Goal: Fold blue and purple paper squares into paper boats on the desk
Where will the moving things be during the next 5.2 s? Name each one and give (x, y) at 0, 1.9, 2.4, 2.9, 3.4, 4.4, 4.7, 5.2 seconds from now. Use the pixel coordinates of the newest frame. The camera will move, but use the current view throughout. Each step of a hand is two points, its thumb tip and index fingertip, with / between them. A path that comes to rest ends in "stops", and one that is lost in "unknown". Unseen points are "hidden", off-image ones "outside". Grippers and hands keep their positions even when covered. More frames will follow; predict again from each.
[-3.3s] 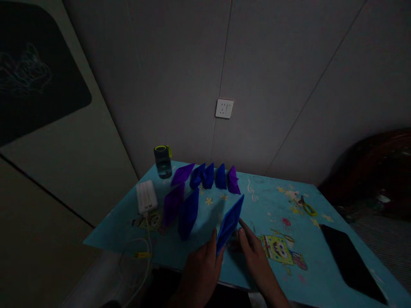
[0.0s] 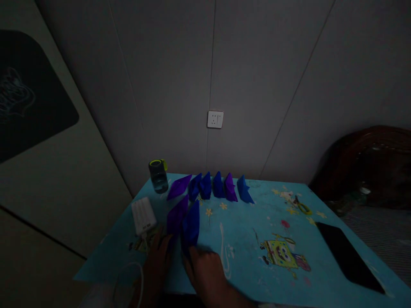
dark blue paper boat: (191, 226) (261, 193) stops
purple paper boat: (177, 217) (284, 191) (275, 192) stops
left hand: (167, 246)/(172, 235) (183, 200)/(180, 190) (180, 202)/(181, 193) (181, 203)/(179, 195) (187, 202)/(187, 197) (208, 222)/(201, 232) (207, 224)/(201, 233) (208, 226)/(201, 235)
right hand: (187, 261)/(190, 258) (291, 198)/(292, 201) (286, 203)/(287, 202) (285, 204)/(289, 198) (283, 213)/(275, 206) (244, 231)/(237, 235) stops

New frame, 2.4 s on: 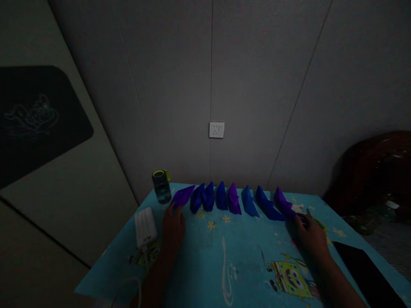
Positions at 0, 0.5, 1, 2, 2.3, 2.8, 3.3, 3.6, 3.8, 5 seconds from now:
purple origami paper: (182, 197) (181, 197) (183, 196) (182, 197) (182, 197) (182, 197) (182, 197) (182, 197) (182, 196) (239, 273)
left hand: (181, 214)/(183, 204) (183, 214)/(181, 206) (187, 214)/(188, 209) (209, 236)/(203, 247) (208, 238)/(203, 249) (209, 241)/(202, 251) (209, 242)/(204, 253) (197, 223)/(197, 232) (184, 212)/(183, 204) unknown
right hand: (296, 216)/(298, 215) (294, 218)/(299, 211) (291, 228)/(283, 220) (249, 248)/(241, 252) (248, 249)/(241, 253) (249, 250)/(239, 253) (249, 249)/(240, 251) (249, 250)/(240, 252) (248, 250)/(240, 253) (244, 261)/(241, 246)

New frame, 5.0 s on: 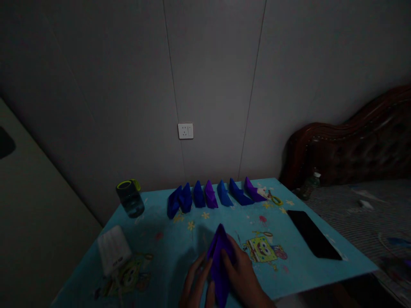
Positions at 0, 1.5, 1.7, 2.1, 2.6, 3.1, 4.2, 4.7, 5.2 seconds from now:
purple origami paper: (220, 261) (212, 267) (212, 267) (217, 256) (217, 253) (220, 256) (208, 252) (222, 271) (225, 254)
right hand: (222, 248)/(220, 236) (216, 251)/(215, 237) (216, 251)/(213, 230) (222, 256)/(216, 245) (223, 247)/(218, 240) (230, 250)/(223, 251) (229, 253)/(224, 262) (237, 242)/(233, 243) (244, 233)/(243, 235)

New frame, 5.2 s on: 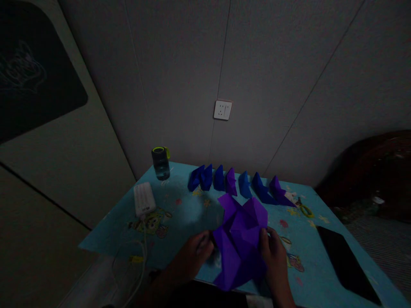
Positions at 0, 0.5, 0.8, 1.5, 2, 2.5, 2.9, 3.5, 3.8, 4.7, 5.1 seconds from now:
purple origami paper: (240, 241) (229, 246) (225, 248) (228, 237) (230, 239) (203, 226) stops
dark blue origami paper: (195, 178) (195, 178) (195, 178) (195, 178) (195, 178) (195, 178) (195, 178) (196, 178) (194, 179) (228, 225) (228, 227)
left hand: (215, 242)/(220, 241) (215, 239)/(218, 245) (193, 226)/(197, 233) (183, 224)/(182, 215) (217, 233)/(219, 215) (210, 223)/(213, 208) (207, 230)/(210, 213) (194, 193)/(196, 183) (186, 191)/(188, 189) (223, 230)/(226, 216) (217, 235)/(225, 216)
right hand: (263, 229)/(259, 231) (256, 231)/(253, 232) (262, 228)/(260, 229) (255, 240)/(254, 228) (221, 230)/(224, 212) (230, 222)/(232, 207) (228, 222)/(232, 208) (227, 228)/(220, 221) (227, 230)/(220, 224) (226, 228)/(231, 207) (231, 226)/(236, 208)

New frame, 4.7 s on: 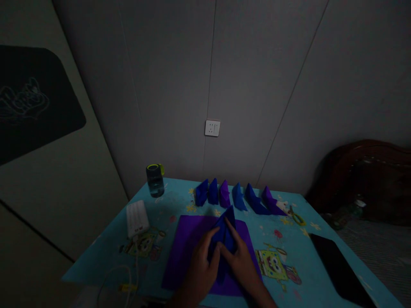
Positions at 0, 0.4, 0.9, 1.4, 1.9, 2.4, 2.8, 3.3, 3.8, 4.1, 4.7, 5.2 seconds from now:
dark blue origami paper: (223, 240) (223, 241) (217, 244) (216, 246) (216, 247) (217, 251) (218, 258) (220, 261) (222, 259) (223, 264) (221, 271) (224, 266)
left hand: (217, 244)/(220, 230) (211, 250)/(218, 229) (209, 244)/(212, 233) (207, 242)/(208, 238) (206, 242)/(208, 238) (208, 244)/(214, 235) (209, 253)/(220, 232) (211, 246)/(219, 236) (212, 247)/(222, 237) (213, 253)/(224, 243) (213, 249)/(221, 248) (209, 242)/(213, 239)
right hand: (220, 242)/(224, 219) (225, 240)/(229, 220) (223, 242)/(224, 222) (219, 247)/(220, 227) (221, 246)/(221, 227) (223, 247)/(223, 228) (223, 252)/(222, 230) (227, 251)/(223, 236) (228, 245)/(229, 229) (225, 243)/(227, 228) (231, 245)/(228, 228) (237, 236)/(233, 231)

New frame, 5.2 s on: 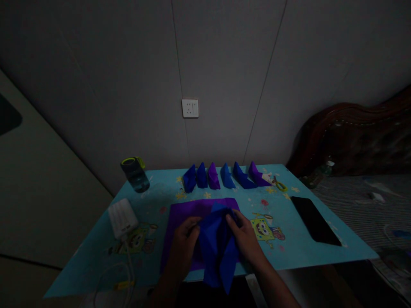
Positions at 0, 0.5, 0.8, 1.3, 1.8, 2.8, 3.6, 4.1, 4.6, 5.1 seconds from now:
dark blue origami paper: (217, 244) (213, 245) (213, 239) (217, 245) (216, 230) (212, 235) (207, 232) stops
left hand: (200, 226)/(204, 221) (196, 226)/(202, 224) (194, 222)/(196, 219) (185, 223)/(187, 217) (175, 227)/(172, 216) (177, 224)/(171, 211) (169, 242)/(172, 231) (191, 242)/(192, 228) (205, 248)/(206, 226) (204, 247)/(205, 227)
right hand: (227, 215)/(224, 210) (222, 237)/(222, 207) (230, 219)/(227, 223) (240, 208)/(234, 215) (252, 204)/(252, 214) (238, 198)/(235, 200) (250, 241)/(249, 229) (249, 247)/(248, 230) (250, 247)/(247, 230) (216, 240)/(213, 220)

